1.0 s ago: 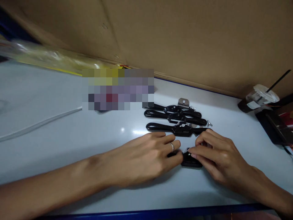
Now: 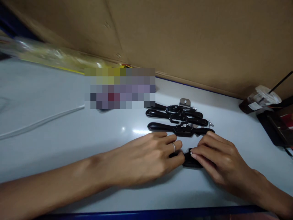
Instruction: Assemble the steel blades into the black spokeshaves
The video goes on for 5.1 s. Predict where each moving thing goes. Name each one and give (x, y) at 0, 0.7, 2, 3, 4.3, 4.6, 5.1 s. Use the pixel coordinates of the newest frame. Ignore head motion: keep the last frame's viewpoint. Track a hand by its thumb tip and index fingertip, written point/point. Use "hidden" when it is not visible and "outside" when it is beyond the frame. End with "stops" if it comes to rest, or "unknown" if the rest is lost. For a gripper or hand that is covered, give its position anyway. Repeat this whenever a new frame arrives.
left hand: (174, 158)/(174, 162) (174, 158)/(174, 161) (173, 158)/(186, 151) (178, 160)/(180, 154) (177, 160)/(181, 153) (176, 160)/(180, 155) (175, 160)/(179, 155)
right hand: (194, 153)/(192, 159) (196, 147)/(199, 160) (207, 163)/(197, 156) (211, 160)/(207, 167) (207, 156)/(196, 160) (204, 161)/(196, 168) (205, 157)/(195, 160)

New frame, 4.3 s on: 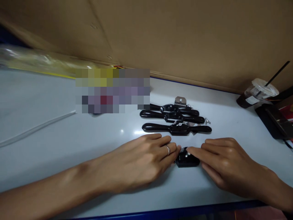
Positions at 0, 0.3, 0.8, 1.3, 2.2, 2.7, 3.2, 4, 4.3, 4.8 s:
black spokeshave: (188, 158) (187, 158) (188, 158) (187, 158) (187, 159) (187, 160) (189, 158) (186, 152) stops
steel blade: (192, 125) (192, 125) (192, 125) (192, 125) (192, 125) (192, 125) (192, 125) (195, 131) (195, 131) (208, 129)
silver wing screw: (187, 154) (188, 153) (188, 155) (188, 153) (188, 154) (189, 153) (190, 153) (186, 146) stops
left hand: (174, 159)/(178, 152) (172, 159)/(177, 153) (172, 159)/(176, 154) (171, 159)/(173, 156) (170, 159)/(175, 155) (171, 161)/(172, 160) (171, 160)/(179, 153) (169, 152)/(176, 145) stops
right hand: (203, 154)/(193, 158) (201, 159)/(193, 166) (201, 155)/(192, 159) (201, 153)/(196, 159) (194, 149)/(199, 153) (189, 151)/(192, 160) (198, 133)/(206, 147) (210, 137)/(203, 139) (211, 134)/(199, 134) (209, 131)/(216, 132)

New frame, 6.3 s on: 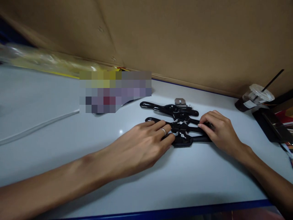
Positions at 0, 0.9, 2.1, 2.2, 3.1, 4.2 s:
black spokeshave: (181, 140) (177, 129) stops
black spokeshave: (180, 127) hidden (179, 118) stops
black spokeshave: (181, 117) (206, 122) (184, 152) (186, 154) (188, 155) (188, 156)
steel blade: (215, 134) (215, 137) (215, 136) (213, 135) (188, 148) (187, 151)
silver wing screw: (182, 136) hidden (178, 124) stops
left hand: (168, 140)/(165, 145) (170, 133)/(161, 133) (176, 158)/(173, 152) (175, 157)/(175, 150) (173, 152)/(168, 156) (176, 155)/(169, 156)
right hand: (200, 123)/(200, 126) (220, 128)/(225, 137) (218, 140)/(221, 134) (216, 138)/(219, 132) (191, 142)/(193, 147) (189, 144)/(192, 151)

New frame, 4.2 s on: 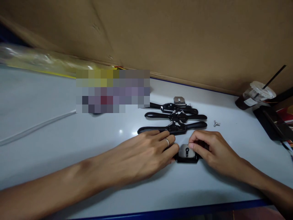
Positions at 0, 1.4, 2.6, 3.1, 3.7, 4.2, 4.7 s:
black cap iron: (190, 111) (190, 111) (213, 115) (213, 130) (163, 191) (182, 159) (187, 155)
right hand: (189, 143)/(192, 150) (202, 117)/(195, 102) (214, 117)/(209, 113) (209, 127)/(213, 130) (181, 184)/(173, 181) (189, 155)/(189, 164) (206, 126)/(205, 131)

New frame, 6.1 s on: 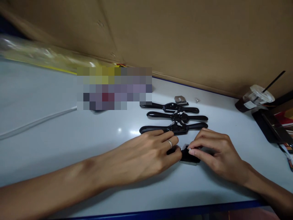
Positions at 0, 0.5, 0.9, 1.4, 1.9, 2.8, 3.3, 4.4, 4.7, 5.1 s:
silver wing screw: (189, 148) (187, 147) (188, 151) stops
left hand: (172, 152)/(174, 153) (173, 152)/(174, 153) (170, 155)/(174, 156) (171, 156)/(173, 159) (171, 156)/(173, 159) (176, 159)/(183, 147) (176, 158)/(181, 150) (177, 160)/(179, 151) (177, 159)/(180, 150) (177, 158)/(180, 149)
right hand: (189, 148)/(188, 153) (189, 147)/(188, 154) (188, 147)/(192, 154) (192, 142)/(191, 148) (191, 153)/(191, 162) (198, 153)/(195, 146) (203, 159)/(197, 158) (204, 156)/(195, 159) (201, 160)/(191, 165) (203, 154)/(186, 150)

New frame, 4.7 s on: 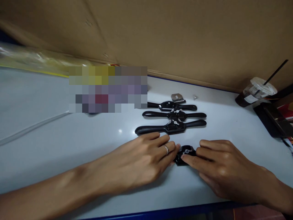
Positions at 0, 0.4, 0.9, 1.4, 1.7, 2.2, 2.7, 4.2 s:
left hand: (174, 158)/(178, 149) (174, 157)/(178, 148) (169, 148)/(180, 144) (174, 158)/(180, 147) (174, 158)/(180, 147) (174, 158)/(181, 145) (173, 157)/(183, 146) (167, 148)/(182, 144)
right hand: (199, 159)/(189, 164) (201, 152)/(184, 149) (193, 153)/(187, 151) (207, 156)/(202, 162) (212, 156)/(203, 165) (208, 157)/(197, 158) (209, 157)/(198, 160) (190, 154)/(197, 158)

